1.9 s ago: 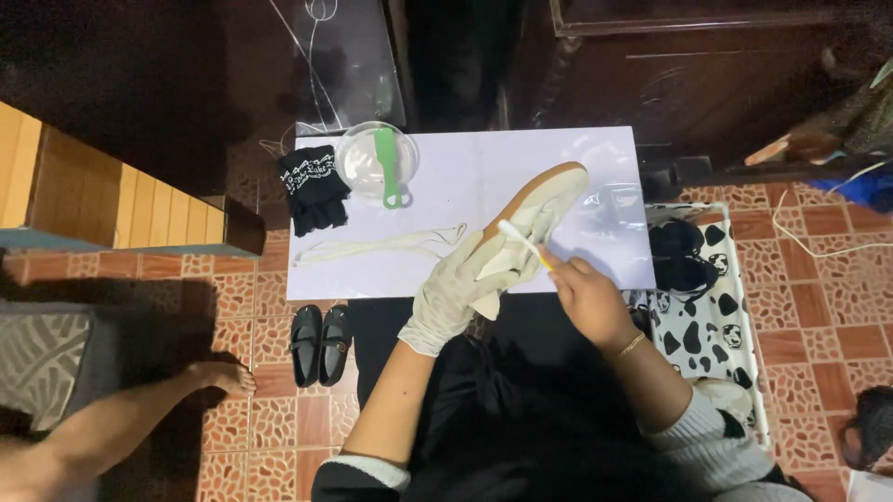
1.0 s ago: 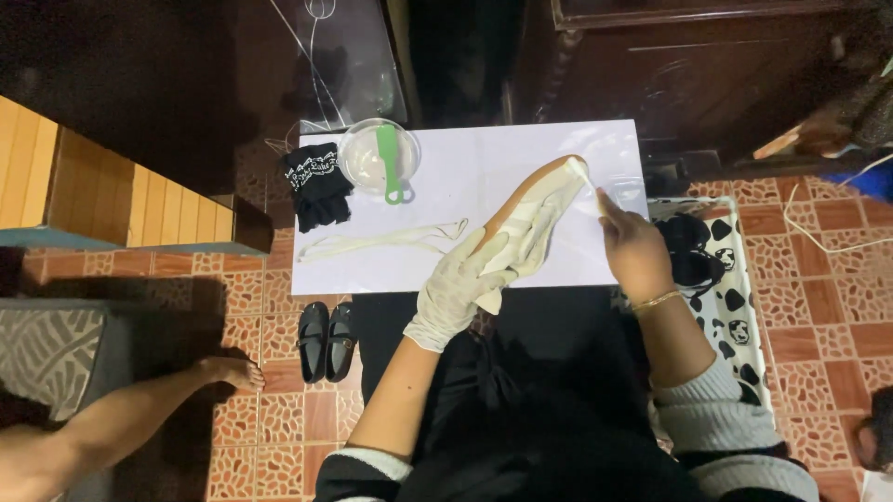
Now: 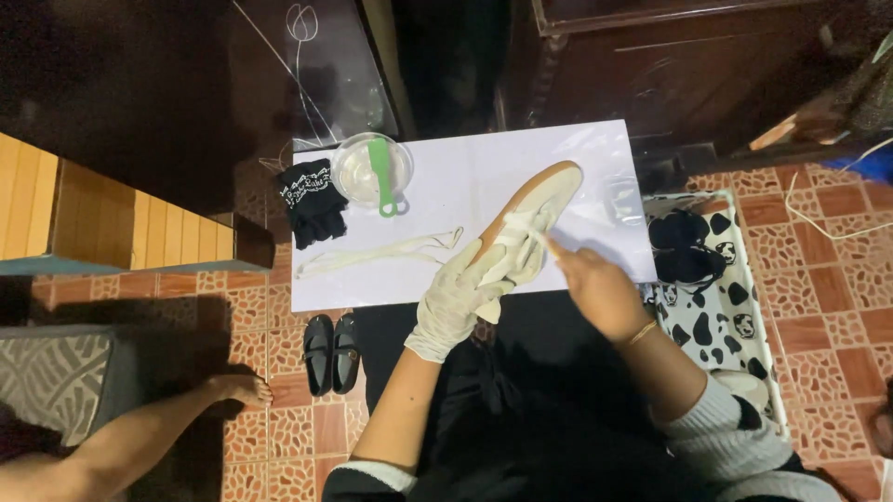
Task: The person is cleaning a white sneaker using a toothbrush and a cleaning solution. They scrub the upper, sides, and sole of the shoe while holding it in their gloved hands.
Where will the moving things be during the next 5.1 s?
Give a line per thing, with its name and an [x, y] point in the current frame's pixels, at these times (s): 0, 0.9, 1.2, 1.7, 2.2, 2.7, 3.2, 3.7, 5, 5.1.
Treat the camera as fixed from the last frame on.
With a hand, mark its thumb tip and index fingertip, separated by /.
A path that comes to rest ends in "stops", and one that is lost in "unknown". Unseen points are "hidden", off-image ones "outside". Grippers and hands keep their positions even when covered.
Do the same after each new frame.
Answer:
white sneaker with gum sole: [523, 227] [526, 231] [525, 228] [502, 216] [495, 222] [499, 211] [501, 221] [504, 222] [501, 233] [511, 234]
yellow and white toothbrush: [546, 241] [597, 195] [602, 194] [540, 229] [556, 214] [527, 216] [526, 236] [556, 211] [508, 251] [515, 258]
left hand: [497, 295]/[504, 282] [499, 296]/[503, 283] [498, 294]/[502, 283] [481, 276]/[475, 258] [448, 248]/[462, 229] [465, 239]/[462, 203] [469, 228]/[465, 187] [485, 225]/[481, 181] [489, 287]/[461, 246] [485, 287]/[474, 254]
right hand: [563, 259]/[555, 236] [597, 228]/[592, 198] [600, 223]/[598, 191] [554, 248]/[548, 224] [560, 234]/[551, 207] [547, 230]/[528, 211] [546, 242]/[523, 228] [571, 226]/[552, 206] [521, 264]/[507, 246] [529, 265]/[518, 249]

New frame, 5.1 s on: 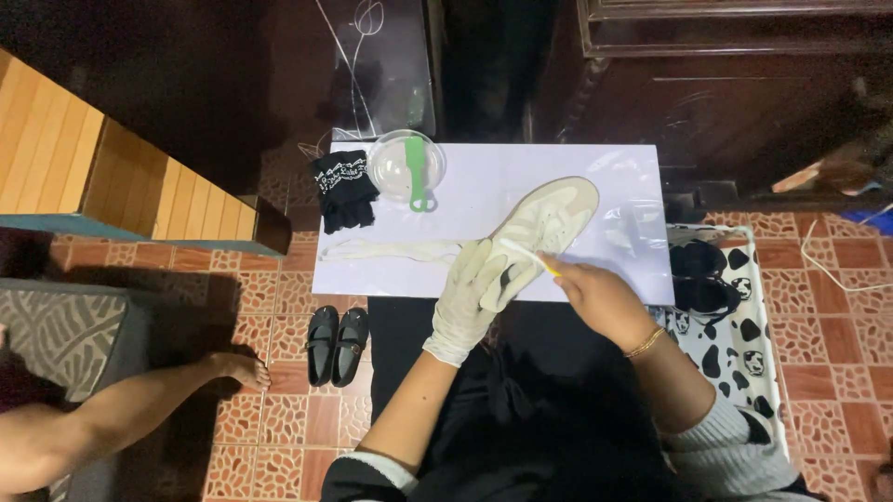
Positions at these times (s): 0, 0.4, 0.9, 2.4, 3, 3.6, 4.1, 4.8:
yellow and white toothbrush: [540, 261] [543, 258] [583, 244] [535, 274] [560, 254] [533, 274] [548, 278] [569, 255]
left hand: [507, 287]/[500, 253] [513, 292]/[514, 265] [510, 289]/[513, 265] [521, 293]/[510, 268] [521, 293]/[522, 272] [509, 295]/[473, 233] [520, 253]/[502, 239] [476, 249]/[488, 249]
right hand: [555, 268]/[543, 253] [561, 273]/[548, 249] [597, 269]/[585, 243] [566, 293]/[561, 275] [567, 279]/[557, 256] [543, 304]/[530, 279] [552, 305]/[544, 277] [568, 288]/[562, 263]

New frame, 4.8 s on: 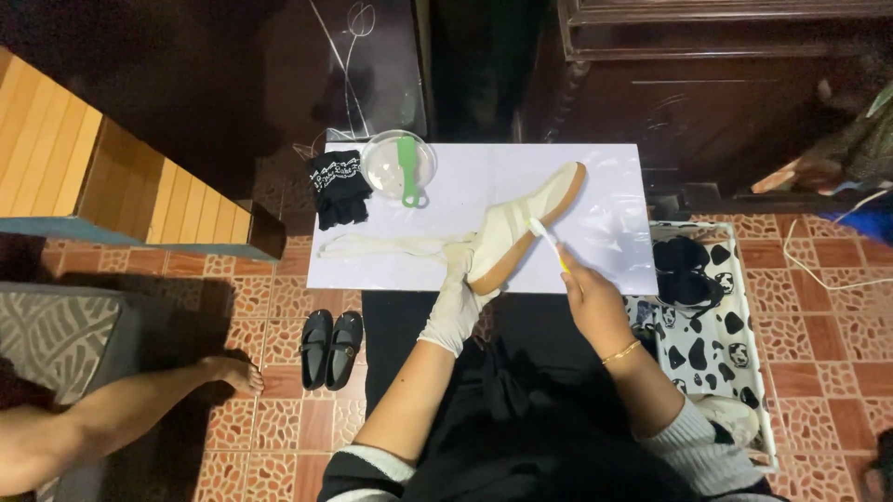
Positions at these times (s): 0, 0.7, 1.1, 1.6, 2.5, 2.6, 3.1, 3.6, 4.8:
white sneaker with gum sole: [520, 227] [543, 217] [521, 216] [539, 220] [510, 243] [512, 242] [502, 236] [515, 230] [525, 233]
yellow and white toothbrush: [558, 251] [592, 267] [572, 273] [560, 272] [479, 192] [431, 180] [423, 170] [551, 252] [550, 253]
left hand: [469, 246]/[480, 247] [526, 276]/[528, 241] [523, 275]/[484, 231] [504, 236]/[486, 217] [500, 260]/[490, 227] [498, 257]/[487, 226] [490, 243]/[483, 220] [495, 248]/[487, 228] [494, 247]/[490, 226]
right hand: [559, 283]/[552, 259] [595, 292]/[594, 268] [578, 297]/[572, 263] [556, 280]/[539, 255] [494, 206]/[487, 193] [460, 191]/[452, 181] [441, 184]/[435, 172] [560, 283]/[559, 258] [560, 291]/[545, 262]

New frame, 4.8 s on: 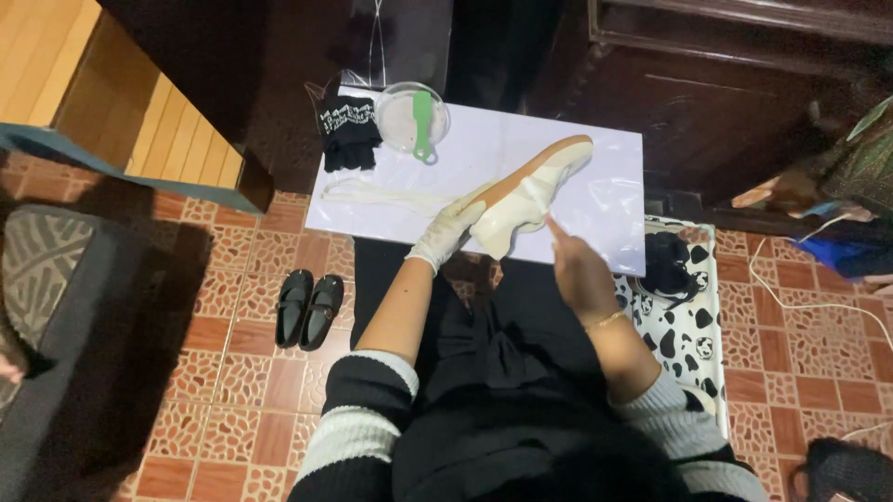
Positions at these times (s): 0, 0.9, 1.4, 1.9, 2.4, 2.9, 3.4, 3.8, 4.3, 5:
yellow and white toothbrush: [548, 216] [558, 223] [520, 247] [524, 253] [555, 232] [556, 221] [572, 195] [552, 209] [565, 197] [562, 209]
left hand: [497, 203]/[494, 185] [496, 202]/[493, 187] [490, 201]/[491, 187] [491, 201]/[491, 185] [479, 195]/[481, 185] [481, 198]/[484, 187] [485, 201]/[486, 187] [486, 199]/[486, 184] [485, 204]/[486, 190] [488, 210]/[490, 191]
right hand: [554, 253]/[542, 225] [563, 252]/[557, 225] [542, 266]/[528, 243] [545, 270]/[537, 246] [556, 261]/[559, 234] [569, 245]/[558, 219] [570, 228]/[563, 202] [565, 229]/[557, 201] [576, 219]/[570, 191] [573, 231]/[567, 205]

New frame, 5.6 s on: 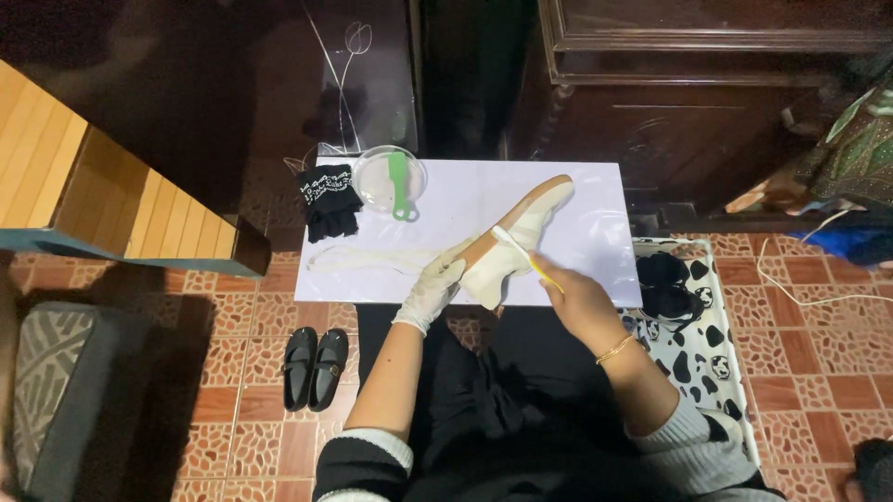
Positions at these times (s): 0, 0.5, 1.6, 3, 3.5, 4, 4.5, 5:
yellow and white toothbrush: [530, 259] [560, 232] [544, 253] [528, 261] [566, 227] [575, 222] [537, 239] [586, 215]
right hand: [547, 276]/[537, 249] [568, 260]/[560, 233] [551, 275]/[540, 246] [544, 274]/[535, 248] [572, 255]/[566, 229] [578, 253]/[574, 224] [559, 258]/[552, 238] [582, 242]/[581, 215]

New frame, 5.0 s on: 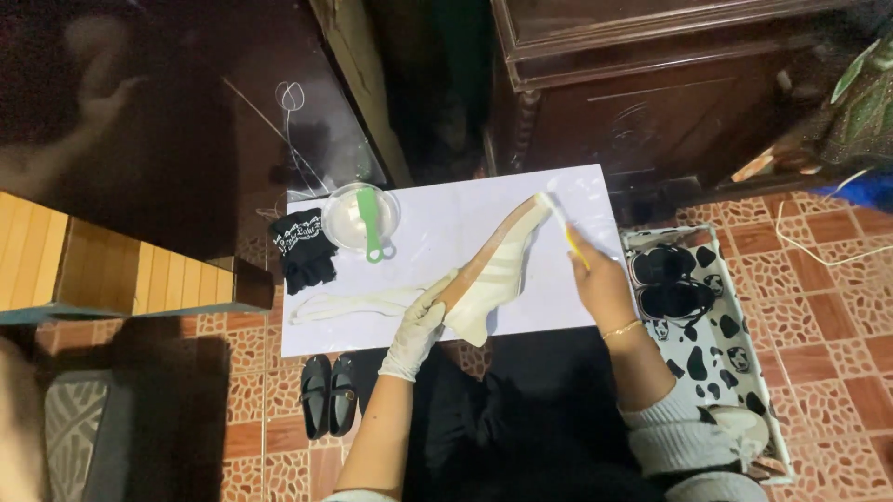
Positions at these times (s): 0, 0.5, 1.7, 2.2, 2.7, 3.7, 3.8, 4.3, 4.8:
yellow and white toothbrush: [567, 231] [515, 285] [534, 258] [499, 311] [533, 303] [393, 222] [377, 223] [460, 209] [524, 289]
left hand: [444, 300]/[446, 272] [442, 292]/[445, 267] [451, 285]/[452, 274] [459, 291]/[454, 276] [459, 291]/[453, 276] [453, 287]/[451, 274] [454, 287]/[452, 273] [451, 288]/[449, 275] [439, 282]/[446, 273]
right hand: [566, 260]/[561, 231] [537, 303]/[527, 282] [539, 289]/[534, 268] [509, 325]/[501, 302] [541, 317]/[531, 292] [423, 231]/[412, 222] [407, 229]/[396, 224] [487, 245]/[479, 225] [543, 305]/[538, 290]

